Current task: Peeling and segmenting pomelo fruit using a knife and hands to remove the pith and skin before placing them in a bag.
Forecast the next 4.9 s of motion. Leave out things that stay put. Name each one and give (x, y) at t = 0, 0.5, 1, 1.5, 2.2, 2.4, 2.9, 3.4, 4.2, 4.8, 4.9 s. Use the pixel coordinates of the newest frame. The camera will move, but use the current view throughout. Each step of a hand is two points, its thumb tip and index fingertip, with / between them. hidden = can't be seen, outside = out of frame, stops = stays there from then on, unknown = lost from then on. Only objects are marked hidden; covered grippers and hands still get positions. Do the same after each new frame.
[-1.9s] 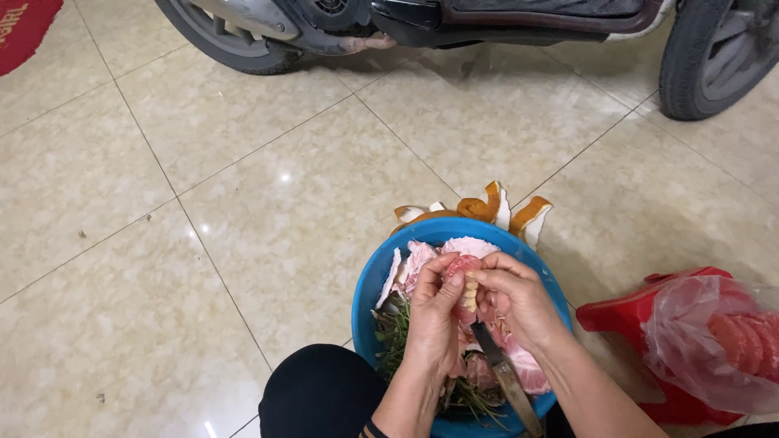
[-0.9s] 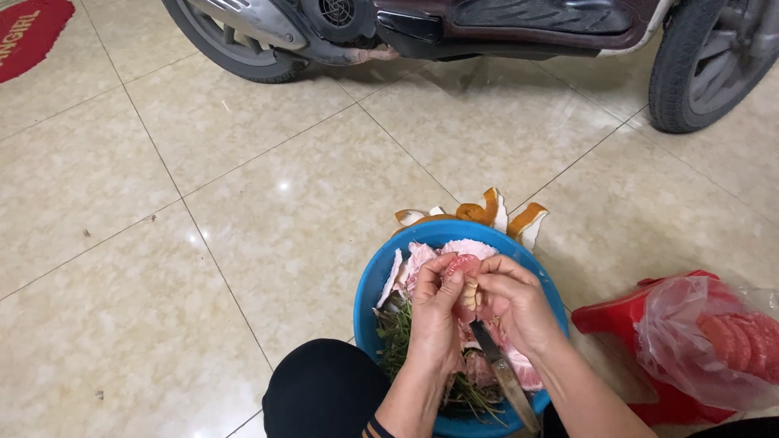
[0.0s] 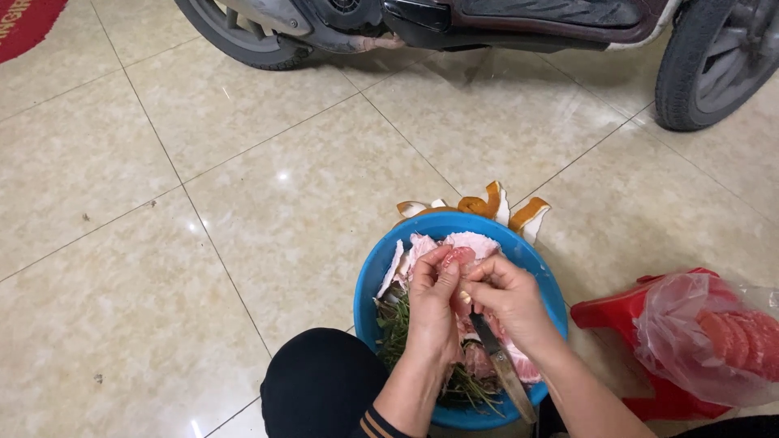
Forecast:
knife with wooden handle: (502, 365) (502, 365) (502, 365) (502, 365) (503, 361) (521, 355) (525, 350) (502, 367) (468, 331) (569, 344) (521, 328)
peeled pink pomelo segment: (460, 274) (454, 275) (459, 275) (455, 277) (446, 279) (443, 278) (428, 277) (419, 271) (427, 267) (436, 281) (435, 280)
left hand: (453, 266)/(451, 249) (445, 268)/(441, 247) (447, 266)/(447, 245) (441, 261)/(439, 244) (428, 251)/(442, 242) (418, 250)/(445, 240) (399, 244)/(428, 238) (388, 248)/(415, 243) (404, 249)/(423, 246) (413, 247)/(436, 241) (407, 245)/(435, 242)
right hand: (470, 287)/(471, 285) (476, 291)/(473, 290) (479, 287)/(472, 281) (476, 289)/(471, 281) (494, 370)/(494, 320) (518, 355)/(501, 329) (535, 334)/(503, 312) (485, 375)/(481, 325) (447, 340)/(445, 284) (538, 304)/(519, 266) (517, 352)/(497, 292)

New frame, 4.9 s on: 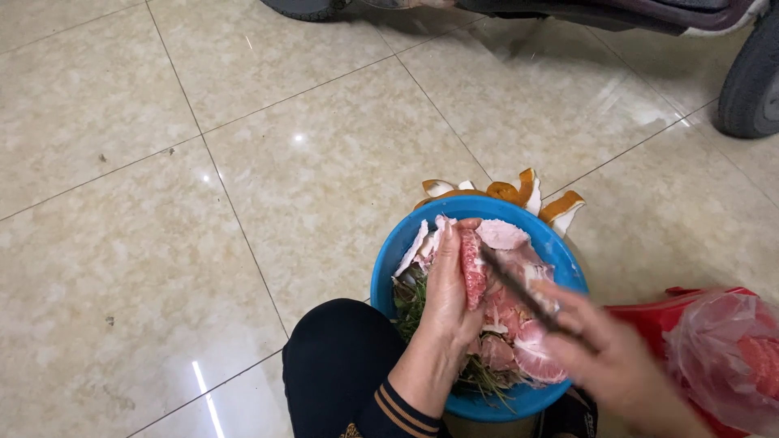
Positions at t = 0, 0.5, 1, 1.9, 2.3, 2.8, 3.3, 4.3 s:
knife with wooden handle: (559, 328) (537, 342) (528, 298) (618, 285) (545, 337) (497, 370) stops
peeled pink pomelo segment: (472, 268) (474, 260) (485, 282) (505, 298) (497, 289) (508, 293) (540, 297) (751, 357)
left hand: (446, 226)/(477, 226) (448, 229)/(473, 226) (476, 238)/(496, 232) (514, 267)/(533, 266) (499, 254)/(523, 244) (505, 257)/(521, 249) (548, 288)/(537, 264) (539, 272)/(533, 250)
right hand: (553, 354)/(536, 288) (512, 358)/(518, 292) (533, 315)/(510, 270) (619, 277)/(592, 236) (568, 280)/(558, 275) (534, 302)/(532, 272) (534, 319)/(530, 280) (745, 368)/(749, 347)

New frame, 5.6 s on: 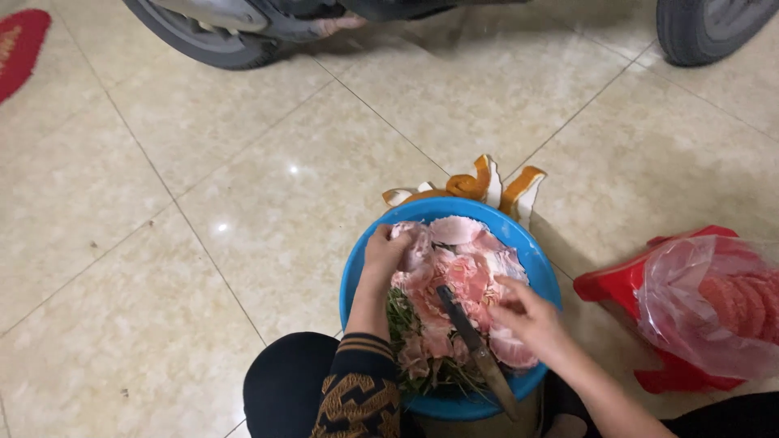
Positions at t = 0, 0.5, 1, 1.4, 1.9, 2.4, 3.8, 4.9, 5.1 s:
pomelo wedge with white pith: (411, 246) (456, 284) (469, 276) (440, 249) (423, 233) (431, 224) (416, 222) (431, 219) (427, 229)
left hand: (411, 233)/(402, 229) (438, 264)/(437, 247) (470, 255)/(459, 234) (406, 213)/(411, 218) (390, 201)/(409, 206) (400, 202)/(409, 203) (388, 198)/(403, 194) (401, 201)/(418, 191) (396, 199)/(407, 209)
right hand: (492, 308)/(494, 274) (469, 274)/(466, 243) (490, 289)/(475, 235) (454, 279)/(440, 207) (433, 252)/(430, 190) (437, 208)/(429, 185) (475, 243)/(485, 247) (441, 255)/(436, 194) (453, 267)/(442, 205)

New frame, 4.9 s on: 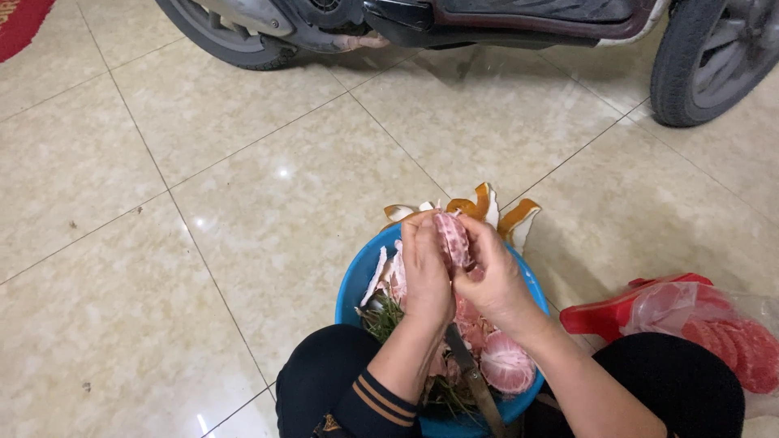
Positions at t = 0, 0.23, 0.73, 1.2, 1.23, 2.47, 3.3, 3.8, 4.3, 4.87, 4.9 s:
pomelo wedge with white pith: (452, 241) (444, 251) (463, 236) (472, 234) (467, 236) hidden (484, 242) (483, 238) (477, 251) (429, 246) (428, 244)
left hand: (428, 221)/(442, 213) (417, 218)/(427, 229) (446, 225)/(454, 231) (445, 221)/(452, 220) (445, 218)/(451, 217) unknown
right hand: (456, 277)/(457, 217) (463, 290)/(458, 229) (461, 260)/(448, 221) (484, 221)/(472, 211) (478, 233)/(471, 212) unknown

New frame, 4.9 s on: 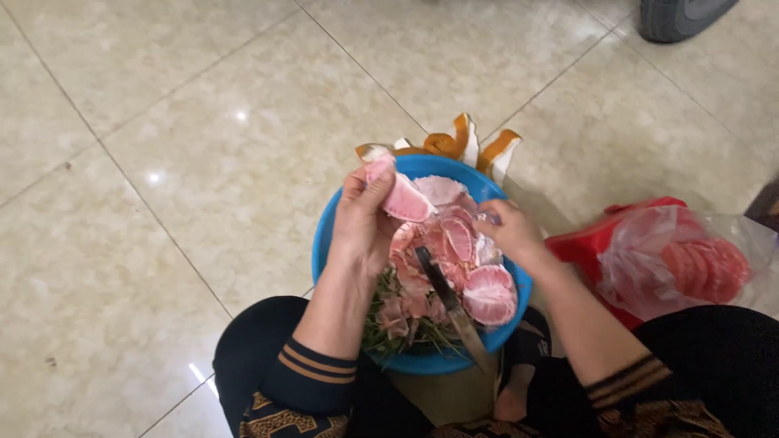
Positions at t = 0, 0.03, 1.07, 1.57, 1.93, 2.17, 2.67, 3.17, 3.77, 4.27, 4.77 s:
knife with wooden handle: (454, 307) (454, 307) (454, 307) (454, 307) (454, 307) (454, 307) (454, 307) (479, 280) (449, 313) (458, 298) (432, 291)
pomelo wedge with white pith: (400, 192) (399, 190) hidden hidden hidden hidden (375, 217) (361, 209) (365, 203) (363, 197) (389, 211)
large pink pomelo chunk: (489, 296) (489, 296) outside outside outside hidden hidden hidden hidden hidden hidden
left hand: (386, 167)/(376, 166) (385, 165)/(374, 166) (424, 184)/(441, 174) unknown
right hand: (472, 230)/(482, 213) (478, 233)/(489, 218) outside outside outside outside (487, 293)/(480, 260) (480, 294)/(459, 256) (445, 327)/(440, 256) (446, 307)/(444, 240) (414, 304)/(410, 231)

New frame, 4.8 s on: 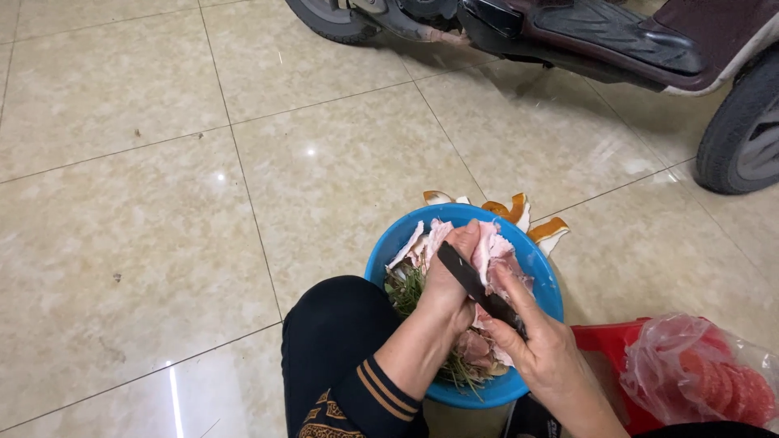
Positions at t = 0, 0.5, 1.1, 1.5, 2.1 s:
knife with wooden handle: (511, 319) (503, 308) (531, 343) (523, 324) (576, 291)
pomelo wedge with white pith: (483, 255) (478, 260) (476, 263) (490, 265) (494, 288)
left hand: (467, 222)/(484, 230) (471, 229)/(481, 236) (470, 230)/(479, 247) (485, 237)/(499, 242) (496, 253)/(509, 259)
right hand: (488, 330)/(498, 273) (504, 320)/(494, 277) (524, 359)/(533, 289) (495, 335)/(505, 275) (569, 282)/(550, 248)

